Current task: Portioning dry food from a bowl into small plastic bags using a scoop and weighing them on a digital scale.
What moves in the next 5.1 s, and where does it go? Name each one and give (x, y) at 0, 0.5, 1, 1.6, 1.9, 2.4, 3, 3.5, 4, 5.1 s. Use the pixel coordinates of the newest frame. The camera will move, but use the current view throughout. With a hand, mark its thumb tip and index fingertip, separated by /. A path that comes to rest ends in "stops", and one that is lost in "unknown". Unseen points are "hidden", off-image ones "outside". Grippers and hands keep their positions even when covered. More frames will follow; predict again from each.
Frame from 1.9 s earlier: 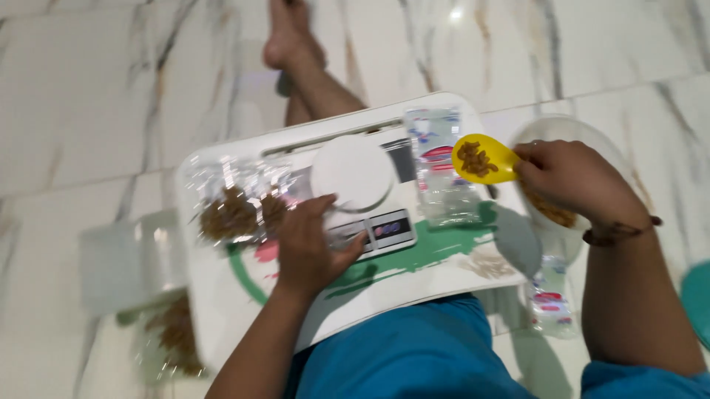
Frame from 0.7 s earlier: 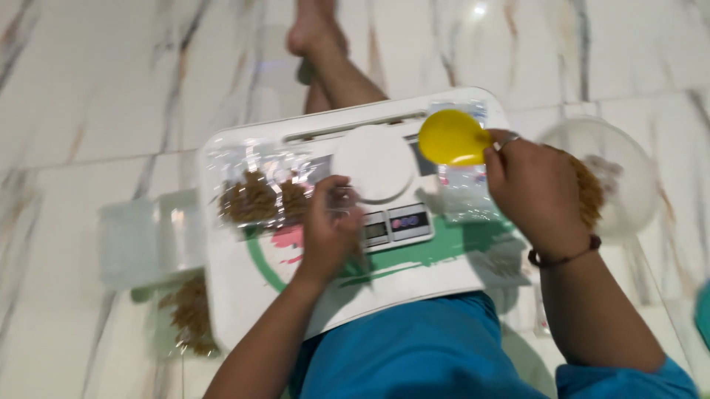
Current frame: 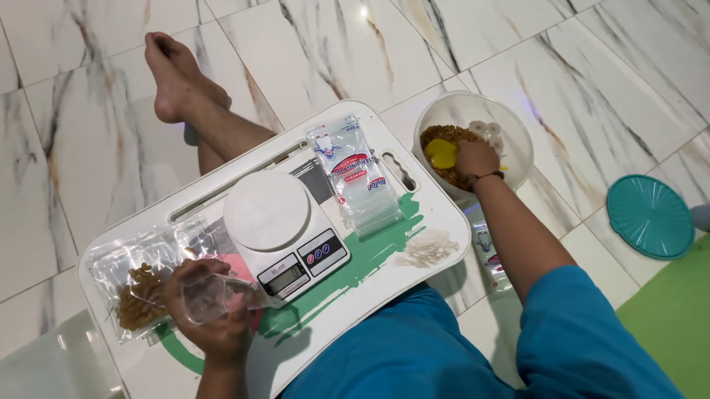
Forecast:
yellow plastic scoop: (443, 154) (447, 153) (450, 150) (396, 149) (291, 216) (260, 225) (474, 164) (440, 184) stops
small clear plastic bag: (222, 297) (214, 300) (212, 302) (255, 275) (245, 274) (241, 265) (231, 279) (239, 271) (226, 272) (237, 220)
left hand: (241, 290)/(197, 261) (240, 297)/(193, 268) (243, 300)/(194, 265) (286, 275)/(240, 243) (279, 267)/(230, 243) (276, 260)/(224, 238) (268, 267)/(213, 242) (281, 262)/(212, 236) (279, 271)/(222, 232) (157, 263)/(175, 248)
right hand: (462, 153)/(461, 156) (466, 161)/(464, 159) (472, 161)/(471, 154) (432, 147)/(428, 140) (331, 198)/(327, 187) (304, 214)/(302, 196) (490, 157)/(495, 158) (390, 149)/(388, 134) (265, 262)/(256, 257) (310, 164)/(319, 164)

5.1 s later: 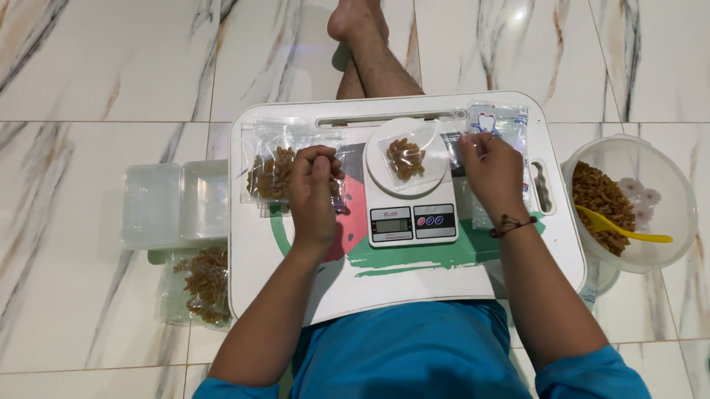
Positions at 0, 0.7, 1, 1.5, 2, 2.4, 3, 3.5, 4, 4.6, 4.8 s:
yellow plastic scoop: (606, 225) (606, 225) (606, 225) (606, 225) (606, 225) (606, 225) (644, 236) (581, 201) (597, 194) (507, 159) (440, 165)
small clear plastic bag: (407, 156) (407, 156) (407, 156) (407, 156) (407, 156) (389, 210) (358, 205) (367, 207) (363, 205) (388, 207) (389, 205)
left hand: (323, 158)/(335, 153) (287, 162)/(299, 171) (283, 163)/(293, 173) (285, 166)/(295, 175) (291, 165)/(306, 179) (419, 221)/(384, 157) (372, 213)/(345, 187) (380, 216)/(352, 183) (379, 218)/(352, 183) (395, 219)/(377, 177) (400, 218)/(376, 175)
right hand: (468, 139)/(471, 142) (590, 167)/(581, 164) (579, 165)/(570, 164) (574, 164)/(563, 165) (465, 165)/(471, 164) (411, 209)/(417, 210) (583, 189)/(588, 187) (605, 211)/(604, 216) (622, 219)/(614, 214) (554, 174)/(544, 167) (484, 171)/(473, 149)

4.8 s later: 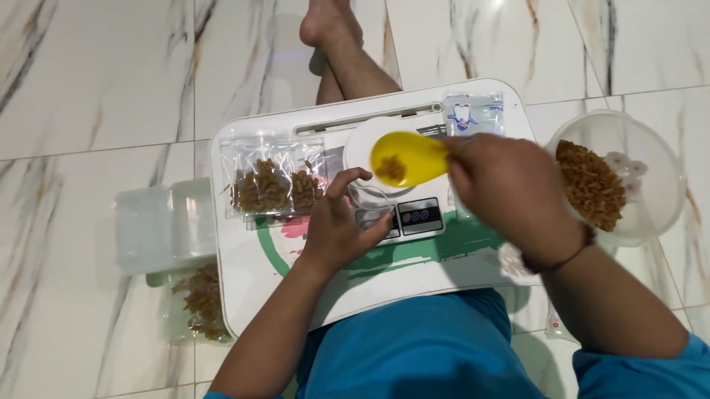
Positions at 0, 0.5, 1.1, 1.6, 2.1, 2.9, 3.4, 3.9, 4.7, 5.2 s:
yellow plastic scoop: (413, 160) (379, 202) (390, 182) (470, 114) (519, 112) (514, 126) (435, 146) (463, 157) (567, 178) (577, 150)
small clear plastic bag: (369, 204) (356, 223) (364, 228) (387, 155) (387, 155) (387, 155) (374, 168) (362, 207) (341, 201) (359, 204)
left hand: (384, 215)/(352, 176) (395, 222)/(359, 172) (365, 190)/(357, 166) (293, 164)/(300, 156) (281, 163)/(293, 157) (274, 167)/(287, 172) (384, 199)/(341, 149) (389, 219)/(358, 178) (361, 209)/(327, 190) (380, 212)/(347, 186)
right hand: (459, 161)/(446, 139) (388, 220)/(393, 182) (395, 216)/(389, 212) (450, 146)/(448, 147) (498, 141)/(508, 134) (499, 150)/(503, 155) (432, 185)/(428, 178) (475, 188)/(478, 169) (587, 195)/(597, 203) (607, 167)/(612, 166)

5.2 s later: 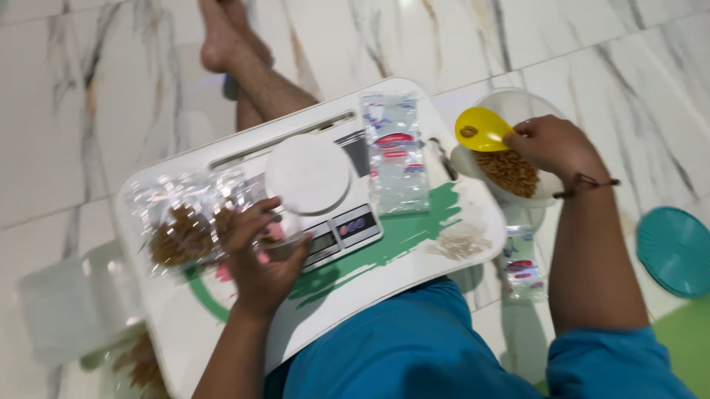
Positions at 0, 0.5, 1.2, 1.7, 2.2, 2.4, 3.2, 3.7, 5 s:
yellow plastic scoop: (485, 131) (320, 172) (321, 175) (358, 118) (400, 94) (429, 94) (329, 145) (341, 140) (414, 199)
small clear plastic bag: (280, 235) (290, 225) (282, 233) (294, 196) (285, 188) (285, 188) (265, 202) (220, 201) (190, 220)
left hand: (312, 234)/(266, 219) (321, 228)/(278, 204) (335, 233)/(283, 195) (262, 226)/(239, 190) (204, 233)/(212, 207) (184, 237)/(194, 214) (318, 217)/(245, 173) (265, 197)/(216, 167) (278, 205)/(271, 193)
right hand: (512, 142)/(517, 140) (360, 165)/(360, 152) (312, 210)/(310, 206) (349, 158)/(345, 160) (389, 131)/(390, 121) (412, 130)/(409, 117) (325, 181)/(326, 186) (325, 178)/(318, 176) (437, 201)/(434, 190)

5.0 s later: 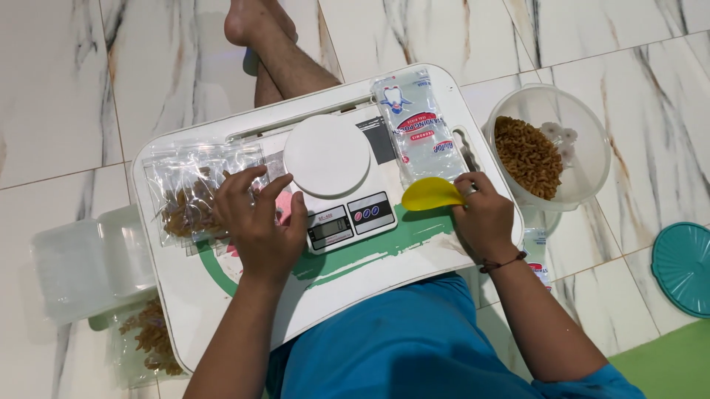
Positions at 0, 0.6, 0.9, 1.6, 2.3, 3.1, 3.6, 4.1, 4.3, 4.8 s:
yellow plastic scoop: (434, 195) (533, 192) (561, 155) (389, 236) (351, 266) (379, 204) (348, 231) (389, 185) (483, 116) (527, 152)
small clear plastic bag: hidden (463, 190) (452, 176) (330, 188) (343, 185) (350, 220) (333, 219) (316, 218) (284, 215) (287, 214)
left hand: (298, 189)/(292, 175) (289, 194)/(285, 187) (312, 206)/(304, 194) (354, 234)/(352, 232) (353, 229)/(348, 240) (378, 241)/(341, 189) (361, 214)/(341, 196) (344, 219)/(301, 186) (296, 246)/(272, 173) (301, 228)/(281, 182)
right hand: (457, 200)/(455, 189) (509, 172)/(516, 172) (493, 177)/(495, 164) (358, 243)/(355, 219) (350, 233)/(353, 222) (364, 220)/(375, 221) (349, 234)/(344, 225) (379, 228)/(384, 182) (493, 143)/(489, 136) (547, 157)/(548, 158)

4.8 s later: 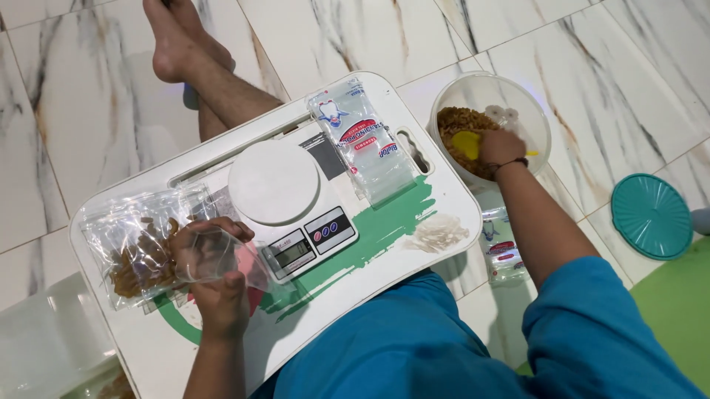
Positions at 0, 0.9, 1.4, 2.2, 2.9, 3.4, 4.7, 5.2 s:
yellow plastic scoop: (468, 145) (480, 138) (479, 130) (277, 210) (474, 139) (468, 148) (277, 221) (298, 199)
small clear plastic bag: (222, 255) (226, 259) (230, 257) (275, 239) (233, 262) (238, 260) (241, 245) (282, 247)
left hand: (237, 268)/(214, 222) (214, 282)/(207, 220) (251, 264)/(221, 223) (305, 234)/(239, 213) (268, 254)/(223, 232) (274, 254)/(222, 232) (290, 252)/(234, 211) (262, 224)/(268, 228)
right hand: (486, 147)/(487, 147) (502, 150)/(497, 138) (501, 141)/(500, 135) (321, 209)/(304, 176) (494, 143)/(492, 148) (489, 156)/(485, 151) (289, 266)/(289, 198) (297, 238)/(298, 228)

